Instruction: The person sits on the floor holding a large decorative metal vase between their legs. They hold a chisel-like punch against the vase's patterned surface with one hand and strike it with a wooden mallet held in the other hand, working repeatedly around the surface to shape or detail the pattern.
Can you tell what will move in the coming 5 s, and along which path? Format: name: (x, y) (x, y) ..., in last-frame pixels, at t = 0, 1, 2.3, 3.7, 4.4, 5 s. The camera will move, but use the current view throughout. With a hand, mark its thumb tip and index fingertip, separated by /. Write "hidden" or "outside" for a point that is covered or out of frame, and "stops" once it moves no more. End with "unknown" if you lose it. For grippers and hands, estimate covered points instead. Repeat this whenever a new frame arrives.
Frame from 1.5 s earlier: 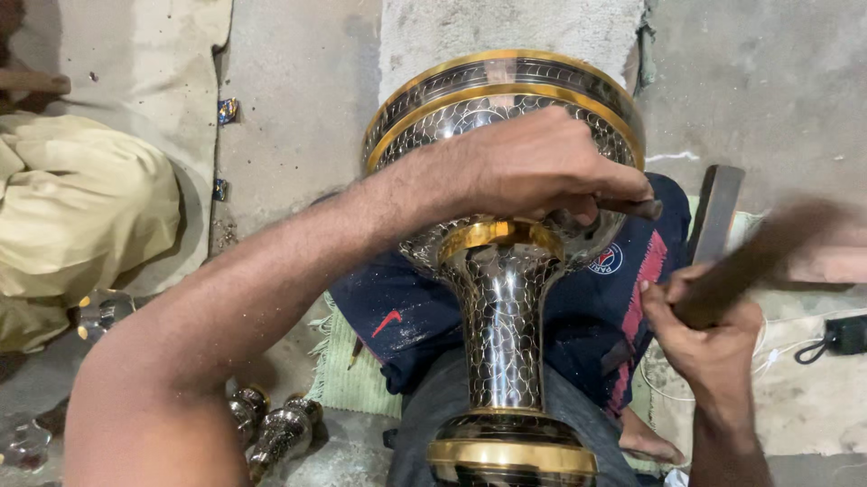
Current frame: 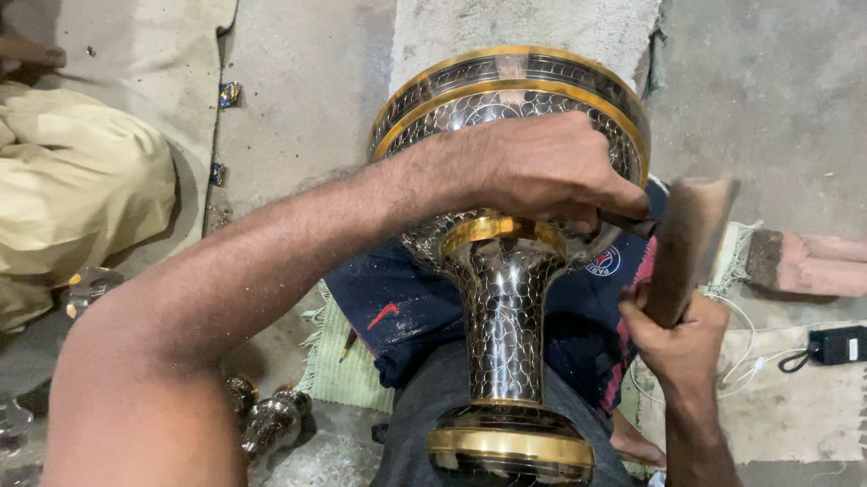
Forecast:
wooden stick mallet: (685, 254) (662, 248) (675, 272) (745, 350) (651, 283) (654, 236)
metal chisel punch: (623, 221) (613, 225) (608, 238) (604, 239) (604, 241) (509, 131)
left hand: (595, 235)/(633, 211) (588, 237)/(622, 215) (599, 235)/(610, 229) (586, 238)/(591, 226) (592, 238)/(596, 229) (517, 156)/(524, 103)
right hand: (627, 293)/(644, 305) (631, 280)/(647, 282) (596, 290)/(613, 297) (595, 307)/(610, 313) (598, 308)/(610, 314) (616, 295)/(636, 272)

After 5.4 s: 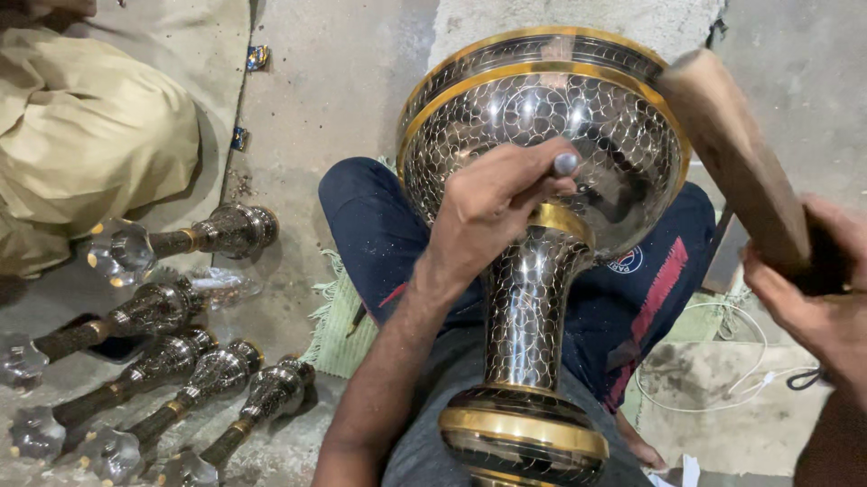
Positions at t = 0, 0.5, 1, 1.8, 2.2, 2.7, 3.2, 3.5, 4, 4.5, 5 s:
wooden stick mallet: (748, 169) (739, 136) (692, 182) outside (618, 150) (601, 162) (596, 172) (610, 165) (645, 142) (618, 181) (636, 181)
metal chisel punch: (561, 168) (558, 172) (550, 182) (549, 161) hidden hidden hidden hidden (560, 181) hidden hidden
left hand: (566, 190)/(571, 151) (561, 185)/(571, 155) (554, 182)/(556, 169) (561, 185)/(558, 153) (552, 182)/(549, 166) (537, 178)/(538, 174) (524, 180)/(527, 171) (538, 183)/(538, 178) (550, 190)/(555, 171) (525, 190)/(537, 187) (533, 187)/(541, 171)
right hand: (743, 267)/(778, 213) (804, 227)/(795, 150) (785, 228)/(773, 165) (782, 199)/(739, 126) (760, 212)/(710, 135) (728, 199)/(696, 118) (712, 207)/(672, 128) (719, 211)/(679, 138) (747, 185)/(747, 141) (733, 180)/(734, 165) (737, 195)/(748, 177)

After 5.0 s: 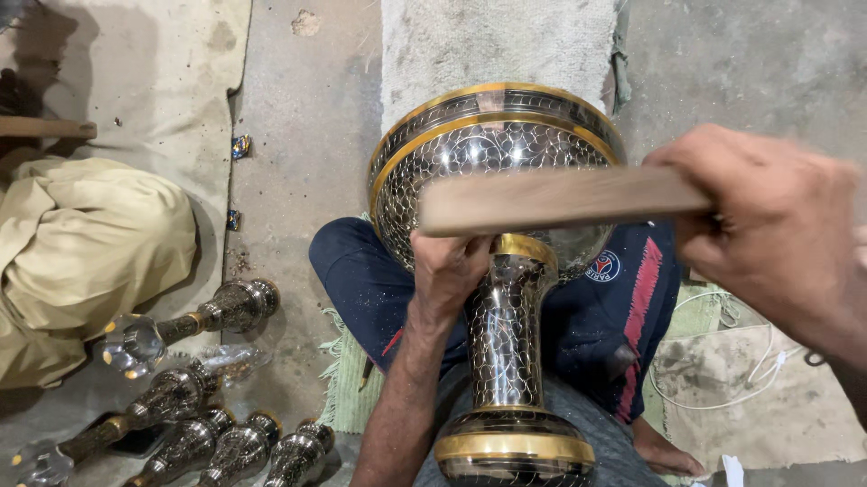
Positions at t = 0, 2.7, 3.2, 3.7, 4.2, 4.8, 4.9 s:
wooden stick mallet: (576, 198) (636, 173) (651, 172) (721, 158) (661, 215) (707, 204) (747, 259)
metal chisel punch: hidden hidden (408, 211) (520, 156) (589, 198) (595, 206) (592, 205)
left hand: (495, 217)/(498, 202) (355, 362)/(358, 330) (406, 214)/(414, 187) (526, 189)/(530, 132) (558, 217)/(599, 186) (562, 219)/(605, 190) (562, 219)/(607, 191)
right hand: (661, 194)/(666, 177) (634, 224)/(649, 192) (635, 230)/(643, 204) (678, 240)/(700, 215) (654, 294)/(663, 279) (649, 284)/(685, 257) (656, 291)/(689, 261)

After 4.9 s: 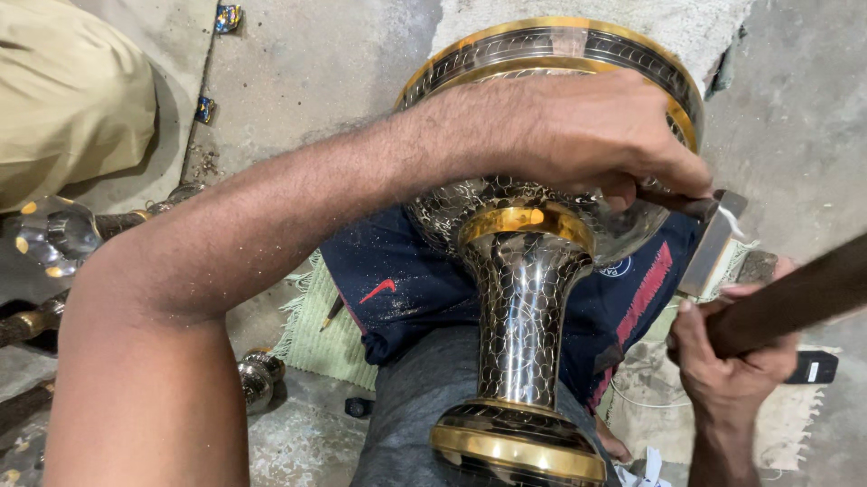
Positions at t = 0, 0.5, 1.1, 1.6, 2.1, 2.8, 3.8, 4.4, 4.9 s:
wooden stick mallet: (799, 298) (709, 237) (740, 232) (791, 315) (734, 236) (801, 309) (736, 159) outside (763, 138)
metal chisel punch: (672, 202) (664, 212) (666, 203) (664, 208) (659, 209) (661, 212) (665, 134) (659, 134) (656, 156)
left hand: (626, 209)/(699, 190) (628, 211)/(679, 197) (623, 215)/(685, 188) (618, 214)/(666, 188) (617, 215)/(677, 197) (613, 216)/(668, 198) (632, 161)/(685, 108) (627, 159)/(669, 116) (616, 153)/(664, 133)
right hand: (686, 307)/(731, 284) (661, 307)/(689, 290) (670, 297)/(690, 307) (671, 285)/(692, 295) (673, 285)/(693, 299) (683, 275)/(696, 279) (728, 256)/(743, 228) (813, 194)/(825, 195) (818, 226)/(829, 196)

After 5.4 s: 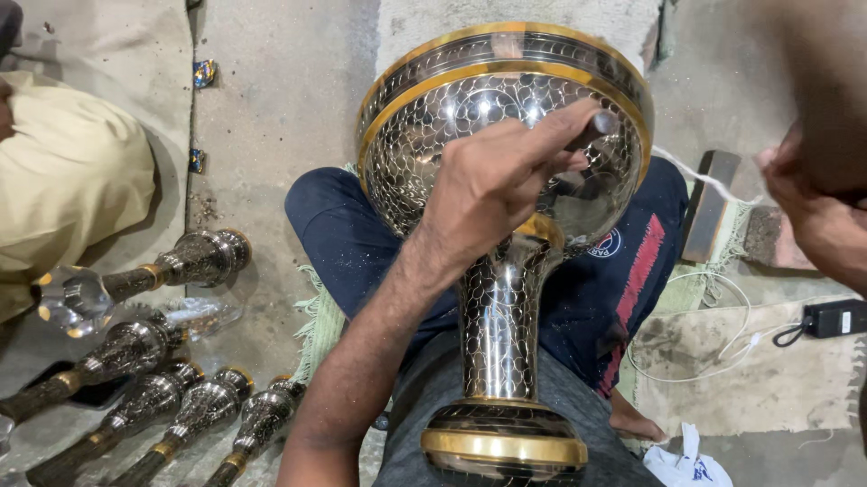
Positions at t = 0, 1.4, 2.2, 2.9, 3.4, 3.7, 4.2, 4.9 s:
wooden stick mallet: (829, 95) (726, 144) (691, 108) (660, 124) (635, 152) (629, 169) (625, 159) (690, 116)
metal chisel punch: (587, 133) (577, 147) (547, 152) (548, 168) (530, 172) (534, 169) (540, 166) (547, 161)
left hand: (572, 154)/(592, 111) (572, 165)/(597, 119) (548, 169)/(551, 128) (546, 172)/(551, 138) (538, 173)/(541, 147) (537, 174)/(545, 150) (540, 176)/(543, 149) (530, 170)/(543, 156)
right hand: (842, 138)/(818, 122) (798, 199)/(803, 184) (779, 171)/(778, 143) (743, 191)/(735, 110) (749, 215)/(728, 122) (737, 218)/(717, 134) (733, 207)/(744, 128) (709, 194)/(713, 123)

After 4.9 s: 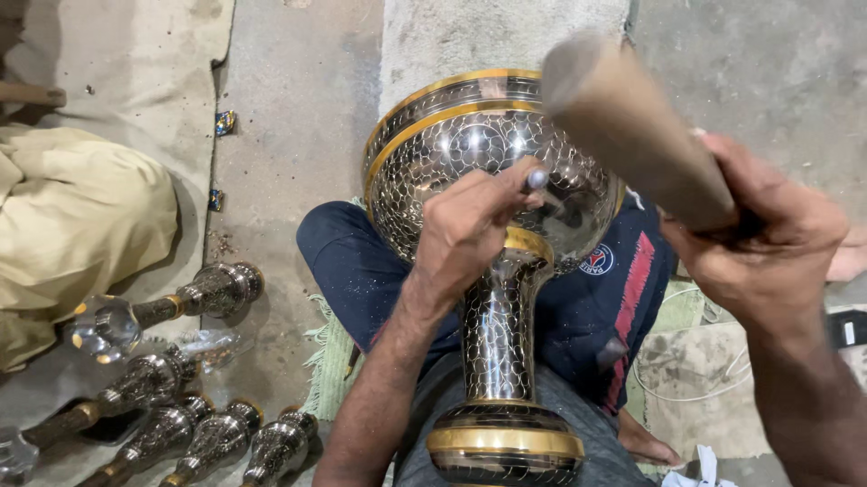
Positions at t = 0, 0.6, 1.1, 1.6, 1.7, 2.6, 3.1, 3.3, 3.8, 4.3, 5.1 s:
wooden stick mallet: (648, 138) (622, 154) (628, 175) (690, 266) (689, 273) (662, 328) (638, 322) (647, 296) (654, 266) (665, 229) (684, 197)
metal chisel punch: (532, 183) (538, 185) (478, 196) (384, 333) (383, 337) (440, 332) (505, 325) (451, 221) (588, 146) (591, 155) (592, 164)
left hand: (518, 192)/(528, 179) (521, 197)/(536, 174) (493, 190)/(505, 178) (426, 340)/(390, 348) (431, 330)/(392, 344) (468, 369)/(463, 352) (531, 352)/(515, 333) (459, 238)/(468, 217) (577, 173)/(605, 120) (572, 181)/(605, 130) (568, 186)/(606, 146)
right hand: (673, 204)/(664, 143) (672, 205)/(671, 143) (708, 220)/(693, 162) (590, 344)/(606, 300) (589, 348)/(608, 304) (604, 417)/(604, 369) (601, 423)/(593, 364) (604, 381)/(610, 324) (648, 337)/(653, 298) (660, 317)/(683, 266) (696, 271)/(720, 221)

